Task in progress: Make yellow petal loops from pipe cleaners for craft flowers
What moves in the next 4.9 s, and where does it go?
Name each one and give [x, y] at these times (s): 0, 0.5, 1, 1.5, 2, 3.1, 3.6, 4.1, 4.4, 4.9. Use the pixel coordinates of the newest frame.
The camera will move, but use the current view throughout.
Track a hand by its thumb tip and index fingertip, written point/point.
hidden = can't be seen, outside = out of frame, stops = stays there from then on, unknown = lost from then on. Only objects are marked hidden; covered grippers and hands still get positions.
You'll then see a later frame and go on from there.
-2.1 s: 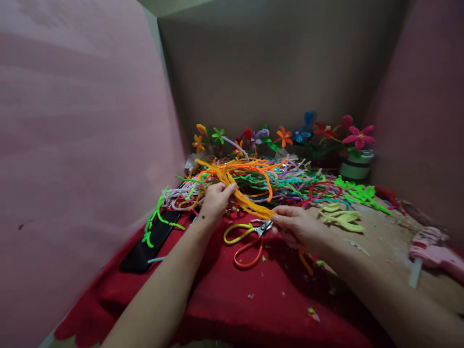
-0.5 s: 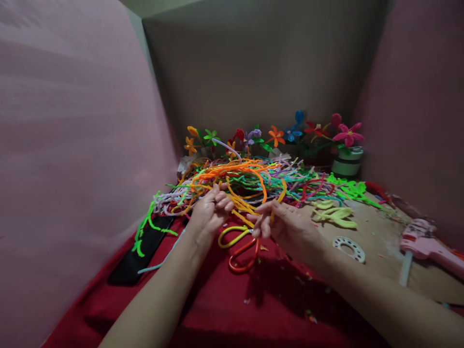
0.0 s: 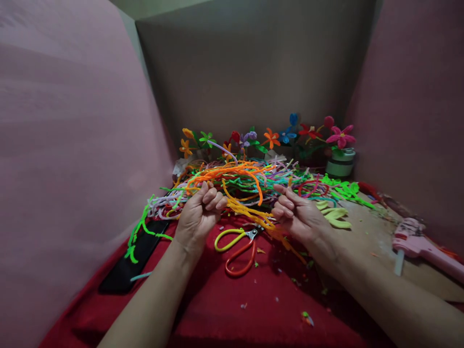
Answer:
yellow pipe cleaner: [250, 210] [250, 210] [259, 198] [299, 243] [300, 263] [246, 224] [246, 222] [246, 215] [247, 212] [262, 234]
left hand: [210, 185]/[209, 188] [213, 188]/[209, 192] [205, 184]/[206, 186] outside [258, 254]/[262, 269] [235, 188]/[236, 196] [233, 185]/[235, 192] [227, 187]/[238, 191] [236, 199]/[236, 197] [251, 212]/[252, 212]
right hand: [285, 187]/[279, 185] [286, 185]/[281, 183] [305, 174]/[307, 172] [306, 175]/[318, 181] [296, 176]/[289, 177] [248, 240]/[257, 255] [251, 234]/[252, 248] [254, 230]/[260, 246] [256, 228]/[262, 242] [257, 219]/[254, 221]

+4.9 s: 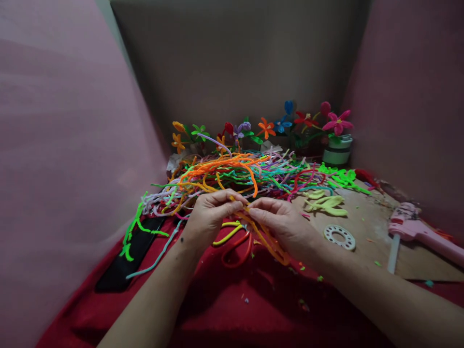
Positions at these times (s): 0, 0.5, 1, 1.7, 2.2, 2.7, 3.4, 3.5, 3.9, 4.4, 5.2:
yellow pipe cleaner: [255, 226] [274, 235] [254, 209] [254, 210] [264, 234] [266, 236] [263, 239] [263, 240] [261, 223] [263, 222] [281, 239]
scissors with red and yellow handles: [236, 240] [236, 240] [236, 240] [236, 240] [236, 240] [236, 240] [236, 240] [236, 240] [240, 239] [196, 232] [229, 225]
left hand: [243, 205]/[245, 204] [254, 209]/[253, 214] [255, 212]/[253, 212] [251, 216]/[249, 215] [234, 204]/[236, 205] [253, 213]/[254, 213] [251, 215]/[252, 216] [251, 215]/[251, 216] [236, 239]/[234, 233] [200, 236]/[205, 224] [218, 229]/[232, 212]
right hand: [249, 211]/[247, 214] [259, 208]/[255, 213] [260, 213]/[254, 220] [259, 215]/[253, 220] [254, 214]/[255, 219] [256, 209]/[255, 214] [255, 216]/[253, 218] [254, 216]/[254, 217] [265, 197]/[267, 199] [267, 199]/[270, 198] [264, 213]/[264, 208]

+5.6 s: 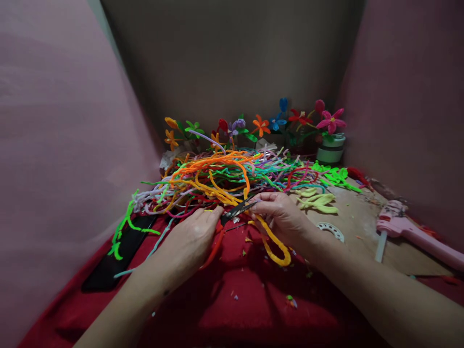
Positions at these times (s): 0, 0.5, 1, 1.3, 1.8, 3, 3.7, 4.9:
yellow pipe cleaner: [270, 237] [271, 237] [262, 221] [265, 219] [261, 215] [221, 196] [227, 202] [252, 184]
scissors with red and yellow handles: [220, 223] [219, 223] [186, 236] [183, 234] [178, 230] stops
left hand: [208, 227]/[224, 212] [207, 229]/[221, 216] [190, 238]/[193, 236] [222, 222]/[222, 225] [258, 207]/[252, 210] [223, 185]/[218, 186] [229, 191]/[226, 192] [252, 261]/[251, 253]
right hand: [253, 213]/[252, 209] [251, 210]/[253, 209] [259, 189]/[262, 189] [261, 188]/[265, 187] [260, 186]/[262, 187] [244, 227]/[231, 211] [238, 213]/[232, 219] [250, 201]/[250, 206]

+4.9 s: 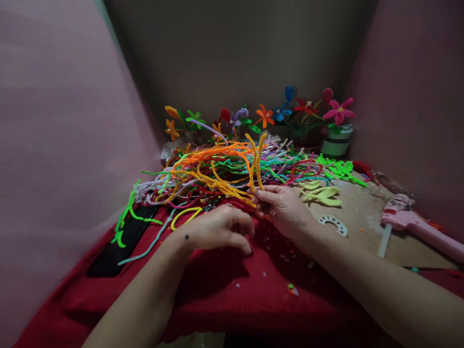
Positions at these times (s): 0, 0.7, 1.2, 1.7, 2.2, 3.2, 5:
yellow pipe cleaner: [255, 174] [246, 179] [248, 181] [236, 194] [238, 186] [247, 178] [244, 182]
left hand: [254, 250]/[253, 243] [247, 200]/[247, 199] [247, 196]/[243, 200] [244, 201]/[246, 211] [243, 200]/[245, 207] [215, 199]/[213, 207] [187, 231]/[186, 233]
right hand: [253, 191]/[253, 197] [247, 200]/[247, 206] [247, 200]/[248, 207] [255, 203]/[243, 204] [251, 199]/[246, 204] [249, 201]/[251, 204] [250, 203]/[256, 210]

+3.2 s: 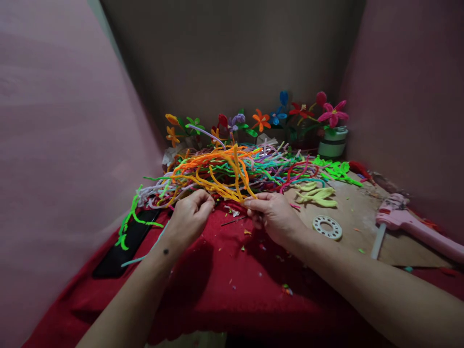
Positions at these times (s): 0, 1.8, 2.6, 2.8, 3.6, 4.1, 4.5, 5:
yellow pipe cleaner: [242, 182] [239, 185] [238, 189] [238, 189] [238, 184] [238, 184] [244, 187] [236, 191]
scissors with red and yellow handles: hidden [187, 226] [205, 219] [205, 219] [181, 223] [178, 226] stops
left hand: [212, 203]/[211, 210] [186, 233]/[186, 235] [192, 226]/[197, 230] [190, 225]/[196, 227] [177, 227]/[171, 235] [242, 197]/[242, 206] [246, 201]/[249, 205] [241, 197]/[238, 202]
right hand: [245, 203]/[247, 206] [245, 205]/[251, 212] [244, 207]/[254, 214] [244, 207]/[255, 214] [243, 206]/[248, 209] [238, 204]/[239, 212] [236, 211]/[235, 224] [243, 199]/[236, 211]

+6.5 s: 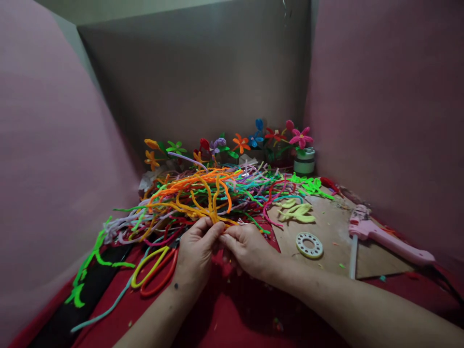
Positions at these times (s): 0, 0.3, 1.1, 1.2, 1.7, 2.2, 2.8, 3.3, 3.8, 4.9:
yellow pipe cleaner: [215, 215] [214, 220] [215, 216] [216, 217] [217, 219] [216, 220] [214, 226] [210, 256] [216, 253] [224, 221]
left hand: [226, 224]/[219, 233] [221, 221]/[212, 228] [223, 221]/[214, 228] [224, 223]/[215, 228] [225, 224]/[215, 229] [223, 222]/[220, 233] [218, 238]/[225, 238] [219, 253]/[212, 262] [211, 242]/[217, 236] [219, 232]/[220, 238]
right hand: [218, 237]/[224, 255] [218, 239]/[223, 247] [222, 240]/[228, 248] [223, 240]/[231, 249] [221, 238]/[227, 242] [221, 237]/[229, 242] [226, 245]/[229, 246] [226, 250]/[226, 264] [220, 248]/[221, 256] [222, 239]/[225, 245]

